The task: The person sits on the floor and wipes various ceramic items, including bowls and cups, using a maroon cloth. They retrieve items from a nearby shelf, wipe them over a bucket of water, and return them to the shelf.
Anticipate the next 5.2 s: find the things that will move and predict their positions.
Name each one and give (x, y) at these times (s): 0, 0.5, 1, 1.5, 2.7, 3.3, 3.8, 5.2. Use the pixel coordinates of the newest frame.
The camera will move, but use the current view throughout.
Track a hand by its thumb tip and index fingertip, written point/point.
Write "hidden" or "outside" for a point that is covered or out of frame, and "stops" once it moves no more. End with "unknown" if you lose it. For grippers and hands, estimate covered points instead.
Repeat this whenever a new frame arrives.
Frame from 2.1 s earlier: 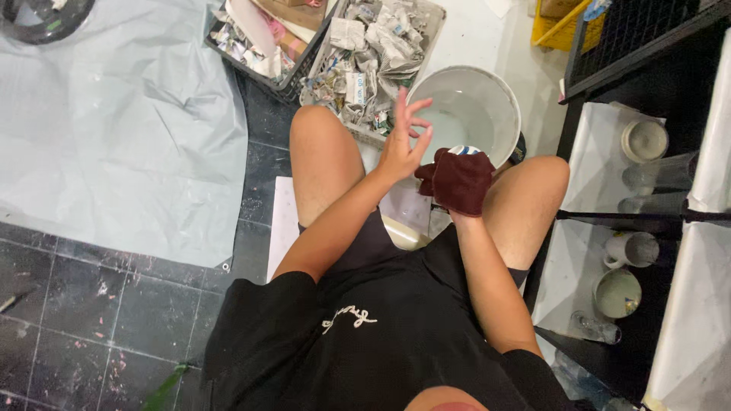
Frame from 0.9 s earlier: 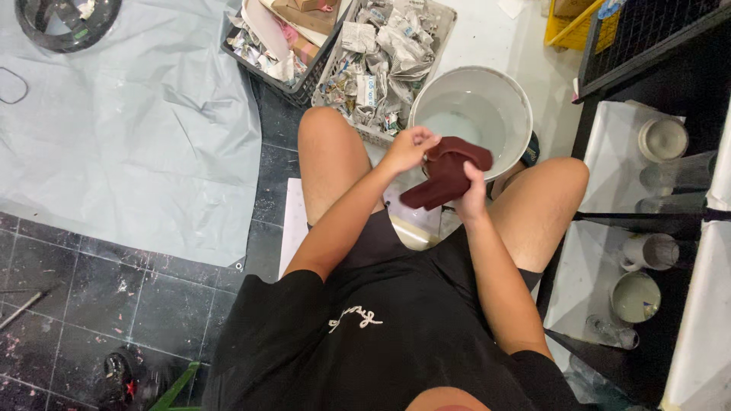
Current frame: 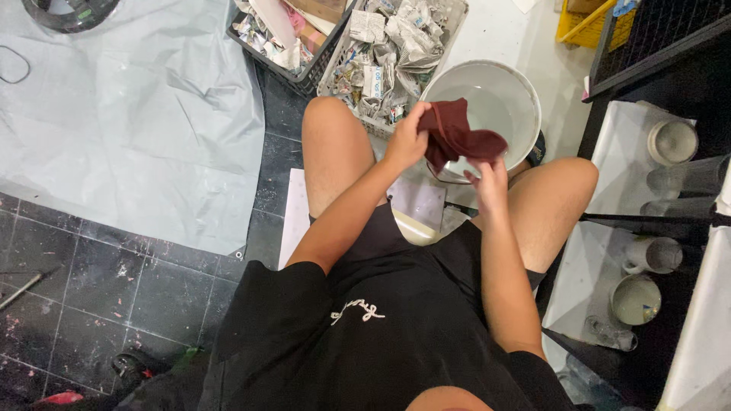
maroon cloth: (457, 135) (440, 155) (443, 145) (443, 138) (448, 135) (451, 133) (453, 137) (439, 148)
left hand: (423, 129)/(430, 104) (428, 148)/(445, 131) (417, 134)/(434, 111) (423, 129)/(434, 110) (427, 139)/(439, 114) (429, 135)/(434, 122) (428, 134)/(438, 117) (438, 138)/(440, 137)
right hand: (475, 160)/(483, 146) (437, 164)/(455, 138) (448, 168)/(453, 158) (459, 156)/(476, 131) (452, 150)/(458, 136) (452, 149)/(467, 132) (453, 150)/(452, 147) (446, 147)/(447, 145)

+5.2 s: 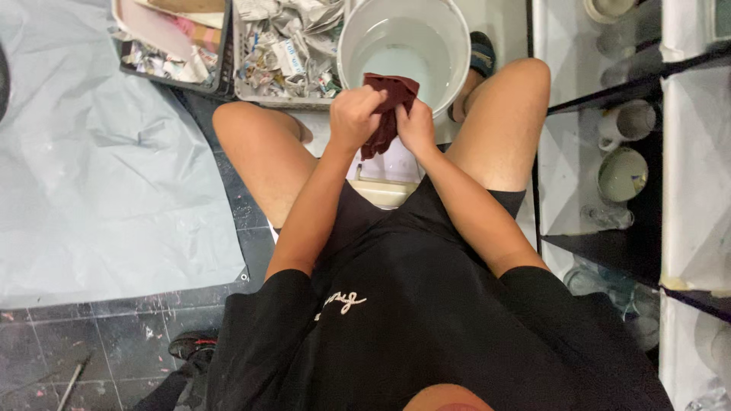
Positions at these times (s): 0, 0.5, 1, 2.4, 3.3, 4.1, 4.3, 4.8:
maroon cloth: (388, 108) (388, 110) (383, 106) (378, 128) (394, 104) (393, 117) stops
left hand: (380, 101)/(380, 100) (378, 100)/(381, 83) (363, 99)/(359, 89) (372, 104)/(373, 95) (378, 113)/(378, 94) (381, 125)/(376, 118) (381, 130)/(376, 129) (370, 126)/(379, 102)
right hand: (398, 103)/(399, 100) (398, 102)/(400, 102) (389, 102)/(395, 92) (391, 112)/(399, 112) (397, 122)/(409, 94) (402, 119)/(402, 106) (403, 125)/(401, 107) (392, 129)/(395, 118)

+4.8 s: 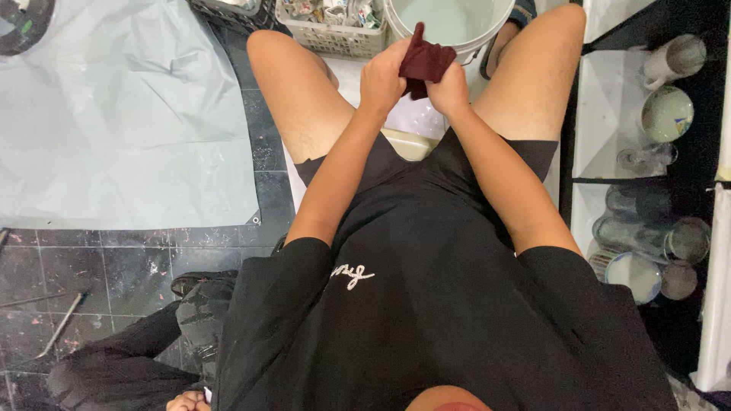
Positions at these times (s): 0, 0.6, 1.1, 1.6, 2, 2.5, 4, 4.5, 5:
maroon cloth: (424, 63) (418, 64) (416, 69) (421, 72) (416, 64) (458, 66) (418, 66) (410, 59) (410, 69)
left hand: (402, 65)/(414, 36) (398, 68)/(401, 50) (401, 73)/(385, 75) (405, 70)/(389, 74) (394, 53)/(392, 36) (455, 28)/(470, 11) (398, 47)/(393, 44) (403, 51)/(395, 47) (402, 56)/(392, 57)
right hand: (424, 74)/(428, 61) (424, 72)/(423, 59) (423, 70)/(426, 62) (420, 67)/(432, 62) (426, 76)/(443, 69) (502, 41)/(460, 34) unknown

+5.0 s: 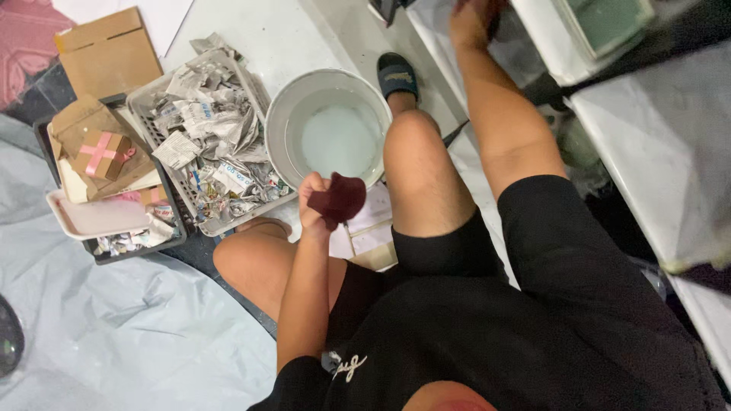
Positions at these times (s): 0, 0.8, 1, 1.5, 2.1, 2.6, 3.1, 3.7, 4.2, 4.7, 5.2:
maroon cloth: (338, 199) (338, 213) (344, 207) (323, 228) (317, 212) (304, 175) (325, 182) (326, 177) (309, 172) (333, 153) (310, 158)
white bowl with blue and yellow pattern: (577, 144) (577, 144) (577, 144) (567, 151) (556, 159) (365, 198) (316, 174) (291, 213) (259, 214) (296, 240) (296, 235)
left hand: (325, 196)/(319, 198) (328, 212)/(327, 208) (317, 209)/(313, 199) (312, 214)/(310, 218) (299, 203)/(308, 195) (316, 210)/(290, 183) (358, 222)/(329, 177) (315, 179)/(317, 166) (291, 178)/(282, 169) (307, 176)/(302, 162) (302, 172)/(300, 156)
right hand: (450, 2)/outside (462, 171)/(484, 144) (498, 140)/(499, 130) (520, 123)/(505, 113) (517, 158)/(510, 151) (393, 165)/(384, 162) (368, 137)/(354, 137) (344, 153)/(328, 151) (338, 160)/(340, 152) (359, 96)/(357, 101) (341, 141)/(332, 141)

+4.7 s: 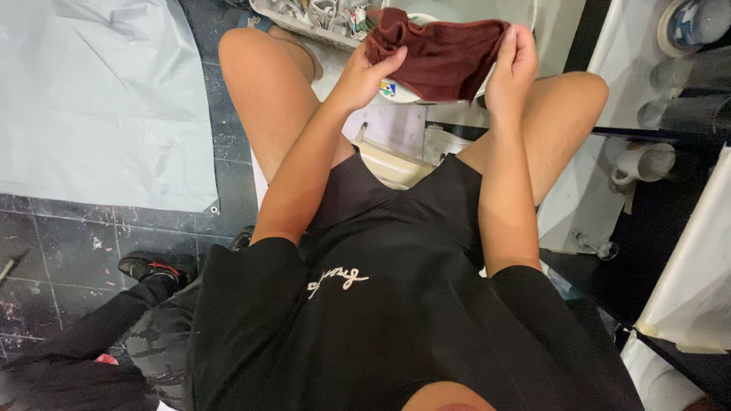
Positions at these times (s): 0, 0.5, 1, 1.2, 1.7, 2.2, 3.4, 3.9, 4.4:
maroon cloth: (436, 59) (415, 43) (437, 68) (431, 68) (413, 72) (474, 62) (414, 54) (446, 19) outside
white bowl with blue and yellow pattern: (402, 82) (407, 77) (439, 56) (422, 54) (413, 81) (419, 67) (425, 69) (432, 71) (432, 74)
left hand: (401, 55)/(401, 39) (401, 46)/(406, 33) (435, 119)/(433, 31) (435, 115)/(428, 42) (419, 89)/(416, 57) (392, 61)/(407, 47) (392, 55)/(418, 49) (402, 57)/(426, 59) (406, 58)/(430, 61)
right hand: (510, 32)/(498, 36) (457, 55)/(444, 49) (449, 55)/(455, 39) (442, 60)/(444, 42) (418, 89)/(426, 64) (502, 65)/(506, 53) (423, 73)/(428, 51) unknown

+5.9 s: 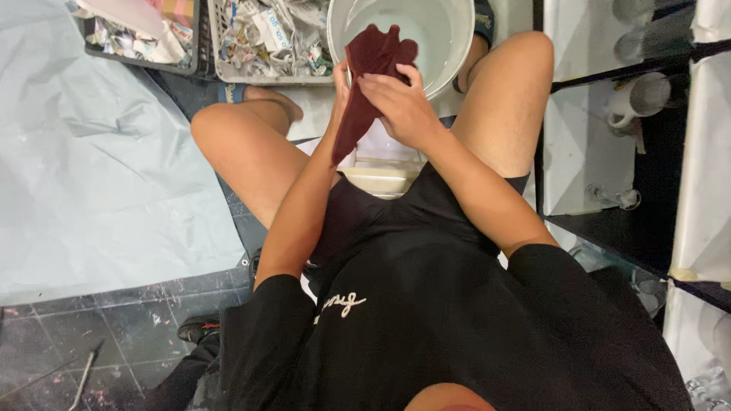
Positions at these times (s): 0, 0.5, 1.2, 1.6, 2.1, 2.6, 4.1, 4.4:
maroon cloth: (370, 78) (364, 74) (385, 80) (408, 66) (402, 74) (415, 60) (401, 73) (392, 103)
white bowl with blue and yellow pattern: (349, 78) (335, 79) (360, 79) (382, 89) (378, 87) (387, 60) (377, 80) (372, 111)
left hand: (348, 54)/(380, 40) (347, 78)/(353, 68) (356, 78)/(357, 53) (397, 108)/(378, 107) (382, 105)/(381, 96) (388, 104)/(378, 97) (385, 108)/(366, 118) (381, 131)/(372, 131)
right hand: (381, 113)/(364, 89) (385, 107)/(372, 96) (392, 85)/(385, 70) (411, 75)/(415, 63) (412, 74)/(416, 55) (414, 58)/(413, 44) (411, 80)/(412, 56) (415, 110)/(402, 87)

